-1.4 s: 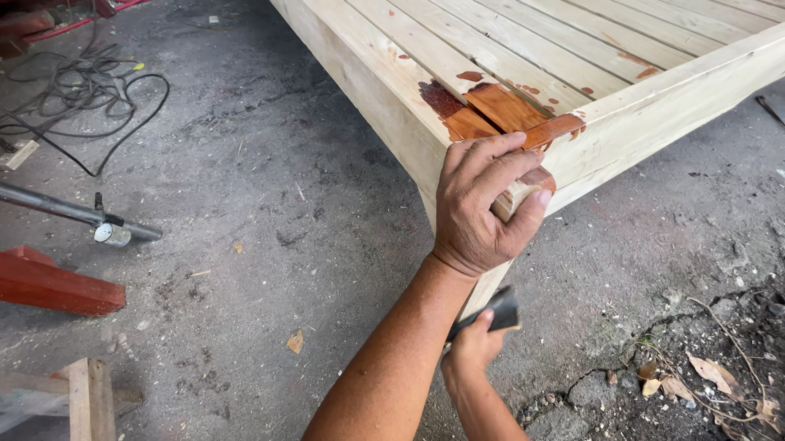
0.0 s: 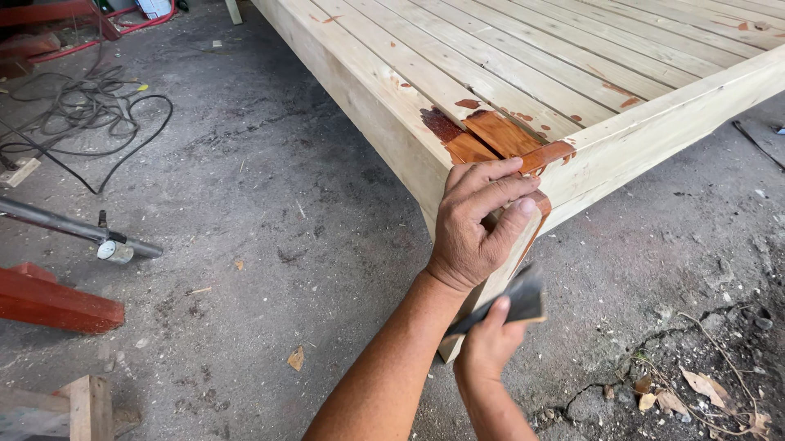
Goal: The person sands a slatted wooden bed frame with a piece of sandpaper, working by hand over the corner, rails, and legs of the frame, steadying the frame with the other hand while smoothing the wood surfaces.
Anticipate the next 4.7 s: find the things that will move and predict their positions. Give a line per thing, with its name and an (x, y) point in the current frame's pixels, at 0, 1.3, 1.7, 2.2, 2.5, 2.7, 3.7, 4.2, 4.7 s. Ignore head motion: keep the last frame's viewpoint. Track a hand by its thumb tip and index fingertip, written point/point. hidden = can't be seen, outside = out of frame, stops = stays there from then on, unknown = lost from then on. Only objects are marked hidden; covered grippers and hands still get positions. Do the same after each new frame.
dark gray sandpaper sheet: (505, 305) (533, 267) (499, 313) (496, 314) (517, 287) (496, 317) (474, 346) (478, 349) (516, 281)
left hand: (534, 202)/(533, 181) (515, 194)/(529, 188) (512, 191)/(528, 185) (504, 187)/(525, 183) stops
right hand: (504, 292)/(510, 278) (511, 274)/(517, 252) (500, 293)/(504, 278) (499, 297)/(498, 284) (506, 286)/(509, 266) (499, 297)/(496, 290) (480, 329)/(470, 327) (481, 330)/(471, 331) (519, 275)/(504, 276)

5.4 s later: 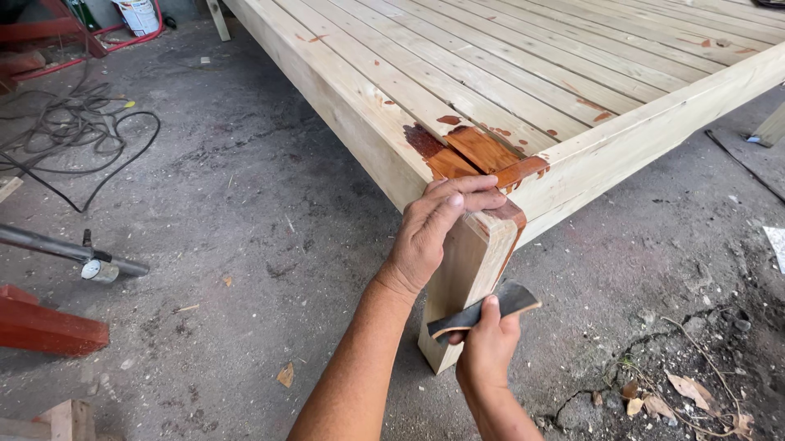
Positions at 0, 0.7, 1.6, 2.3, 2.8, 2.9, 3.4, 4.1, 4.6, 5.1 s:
dark gray sandpaper sheet: (487, 309) (526, 225) (531, 254) (508, 270) (489, 271) (519, 224) (530, 205) (540, 207) (531, 196) (525, 192)
right hand: (495, 281)/(485, 285) (527, 231)/(514, 232) (507, 269)/(520, 247) (486, 287)/(489, 265) (476, 286)/(472, 260) (488, 269)/(490, 246) (500, 254)/(501, 233) (520, 237)/(524, 217) (514, 225)/(517, 207) (514, 221)/(515, 199)

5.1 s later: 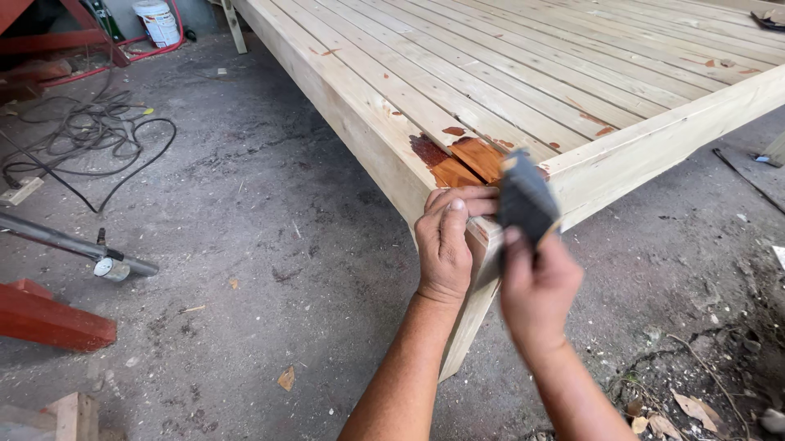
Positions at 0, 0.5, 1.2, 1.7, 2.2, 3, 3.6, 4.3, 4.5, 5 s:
dark gray sandpaper sheet: (525, 202) (503, 215) (525, 206) (540, 211) (541, 218) (513, 244) (521, 246) (487, 328) (513, 281) (489, 319)
right hand: (514, 231)/(516, 209) (496, 241)/(496, 229) (508, 230)/(507, 213) (517, 238)/(521, 220) (515, 264)/(514, 261) (481, 282)/(484, 276) (499, 269)/(504, 271) (494, 307)/(508, 298) (508, 277)/(520, 264) (494, 307)/(501, 300)

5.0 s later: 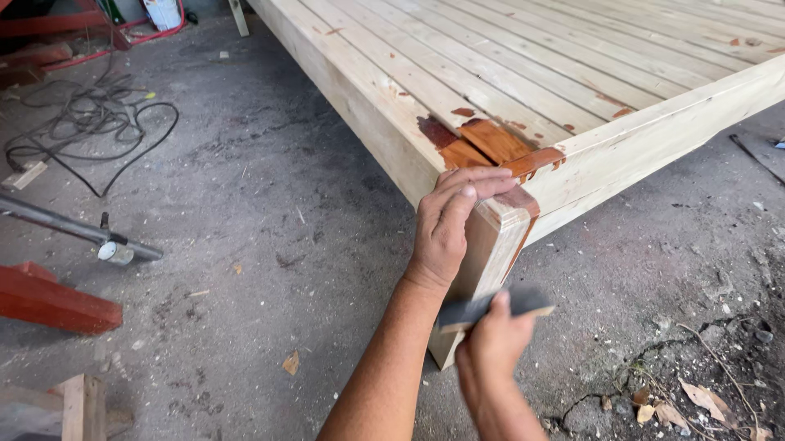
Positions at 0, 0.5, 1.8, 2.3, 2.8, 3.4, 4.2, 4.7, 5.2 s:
dark gray sandpaper sheet: (495, 307) (486, 321) (523, 248) (516, 254) (496, 176) (510, 181) (502, 173) (440, 195) (442, 183)
left hand: (464, 185)/(510, 181) (465, 185)/(510, 182) (463, 182)/(504, 184) (453, 175)/(504, 185) (380, 147)/(419, 119) (473, 243)/(450, 210) (385, 197)/(439, 169) (459, 214)/(453, 184) (467, 219)/(463, 196)
right hand: (501, 295)/(508, 288) (495, 301)/(503, 291) (537, 239)/(539, 226) (535, 229)/(534, 213) (482, 196)/(492, 166) (483, 187)/(485, 155) (518, 166)/(497, 167) (486, 124)/(459, 142) (506, 116)/(470, 141)

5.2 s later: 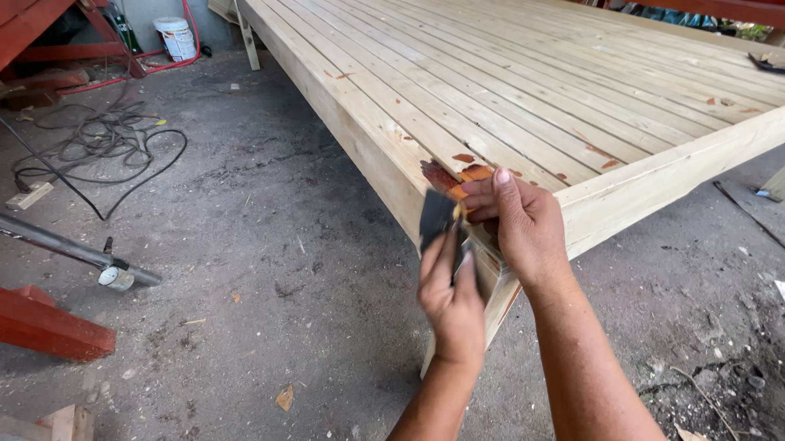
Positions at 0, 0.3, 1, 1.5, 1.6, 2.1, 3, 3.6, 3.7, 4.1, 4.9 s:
dark gray sandpaper sheet: (443, 227) (435, 270) (443, 236) (434, 265) (432, 276) (438, 253) (435, 281) (449, 235) (440, 268) (437, 273) (439, 278)
left hand: (466, 262)/(462, 239) (447, 278)/(448, 262) (449, 272)/(450, 262) (445, 285)/(445, 275) (441, 289)/(443, 284) (448, 269)/(450, 264) (454, 297)/(444, 274) (462, 280)/(454, 253) (452, 295)/(446, 272) (448, 307)/(449, 287) (451, 315)/(446, 293)
right hand: (504, 170)/(469, 190) (500, 170)/(466, 193) (499, 169)/(465, 191) (497, 166)/(465, 195) (495, 166)/(465, 195) (483, 170)/(464, 195) (484, 169)/(466, 194) (468, 179)/(470, 202) (463, 183)/(474, 209) (459, 185)/(476, 208) (462, 187)/(480, 211)

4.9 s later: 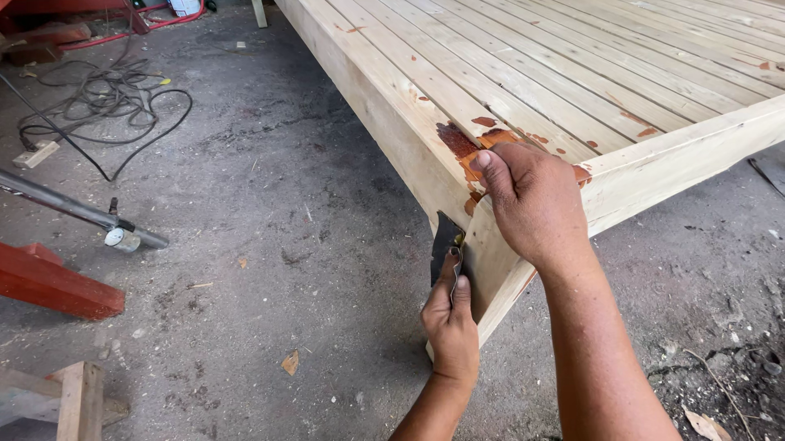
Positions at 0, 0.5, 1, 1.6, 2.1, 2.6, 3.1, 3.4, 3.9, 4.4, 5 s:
dark gray sandpaper sheet: (448, 251) (450, 264) (433, 316) (437, 312) (415, 216) (411, 188) (427, 184) (396, 160) (416, 168) (407, 181) (399, 149)
left hand: (459, 289)/(455, 267) (460, 297)/(450, 272) (441, 303)/(453, 310) (441, 289)/(454, 301) (427, 229)/(446, 235) (424, 193)/(427, 190) (439, 180)/(427, 162) (407, 158)/(395, 146) (421, 169)/(402, 149) (412, 169)/(411, 164) (405, 144)/(407, 143)
right hand: (480, 154)/(497, 181) (471, 174)/(480, 176) (466, 177)/(481, 190) (465, 177)/(484, 199) (466, 175)/(484, 196) (466, 174)/(486, 195) (466, 174)/(484, 197) (467, 177)/(484, 199) (466, 178)/(483, 201) (463, 179)/(481, 204) (465, 173)/(481, 200)

